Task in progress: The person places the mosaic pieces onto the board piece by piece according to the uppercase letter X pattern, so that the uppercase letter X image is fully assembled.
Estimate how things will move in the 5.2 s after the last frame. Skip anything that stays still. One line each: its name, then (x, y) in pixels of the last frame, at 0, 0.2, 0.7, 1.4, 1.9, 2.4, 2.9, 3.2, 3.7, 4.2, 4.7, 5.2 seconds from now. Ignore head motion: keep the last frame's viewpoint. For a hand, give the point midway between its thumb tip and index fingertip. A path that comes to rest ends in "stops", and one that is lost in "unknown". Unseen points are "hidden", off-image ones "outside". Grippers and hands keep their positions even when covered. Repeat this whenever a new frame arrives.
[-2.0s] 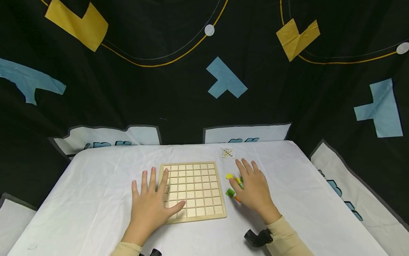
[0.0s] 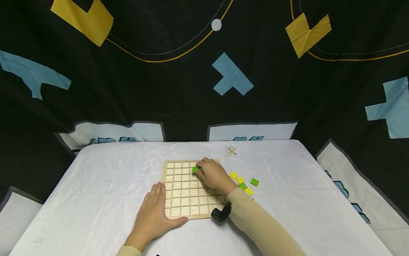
green square tile: (195, 170) (185, 171) (179, 172) stops
green square tile: (254, 182) (254, 182) (254, 182) (254, 182) (254, 182) (254, 182) (254, 182) (254, 182) (251, 178) (219, 176) (190, 177) (185, 177)
right hand: (192, 169) (182, 170) (175, 171) (173, 170) (176, 171) (205, 168) (244, 176) (249, 181) (245, 179) (214, 175) (186, 177) (181, 177)

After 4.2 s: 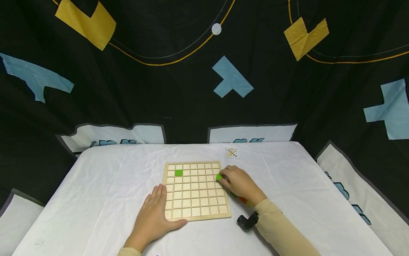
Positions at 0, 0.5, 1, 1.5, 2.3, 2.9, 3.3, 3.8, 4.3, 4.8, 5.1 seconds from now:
green square tile: (219, 178) (190, 179) (186, 179) stops
right hand: (214, 177) (187, 179) (181, 179) (182, 180) (222, 177) (237, 195) (238, 200) (236, 197) (234, 191) (235, 187) (235, 187)

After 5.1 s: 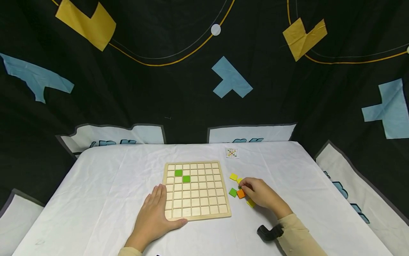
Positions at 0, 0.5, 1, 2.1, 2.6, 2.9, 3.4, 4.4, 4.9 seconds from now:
orange square tile: (241, 193) (239, 194) (236, 189) (194, 184) stops
green square tile: (233, 193) (233, 193) (233, 193) (233, 193) (233, 193) (233, 193) (232, 192) (232, 191) (217, 190)
right hand: (235, 187) (234, 190) (230, 187) (188, 182) (188, 184) (190, 185) (214, 185) (227, 191) (213, 191)

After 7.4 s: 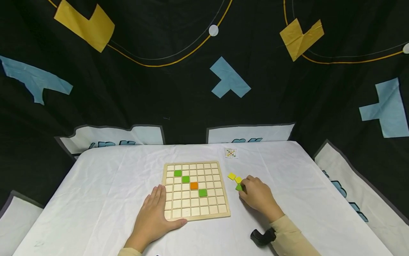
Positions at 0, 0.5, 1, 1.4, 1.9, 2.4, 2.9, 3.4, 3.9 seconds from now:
green square tile: (239, 188) (237, 188) (216, 194) (212, 199) stops
yellow square tile: (231, 176) (231, 176) (231, 176) (231, 176) (231, 176) (231, 176) (231, 176) (231, 176) (222, 173)
right hand: (236, 188) (232, 188) (211, 194) (207, 199) (207, 200) (207, 201) (222, 181) (226, 176) (217, 174)

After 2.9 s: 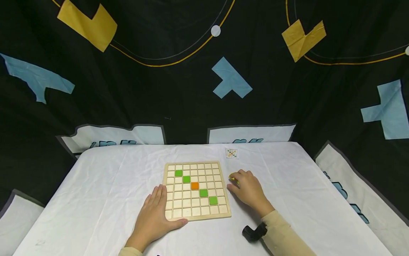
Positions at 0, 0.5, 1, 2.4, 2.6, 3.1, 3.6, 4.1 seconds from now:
yellow square tile: (232, 176) (232, 176) (223, 173) (208, 172) stops
right hand: (222, 181) (227, 177) (218, 174) (205, 172) (207, 172) (225, 176) (232, 181) (232, 181)

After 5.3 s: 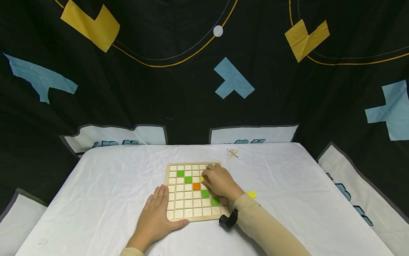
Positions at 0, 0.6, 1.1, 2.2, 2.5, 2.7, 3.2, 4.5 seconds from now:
yellow square tile: (252, 195) (252, 195) (252, 195) (251, 193) (251, 193) (250, 193) (245, 190) (189, 192)
right hand: (198, 179) (197, 179) (204, 182) (246, 194) (245, 195) (244, 194) (238, 190) (183, 191)

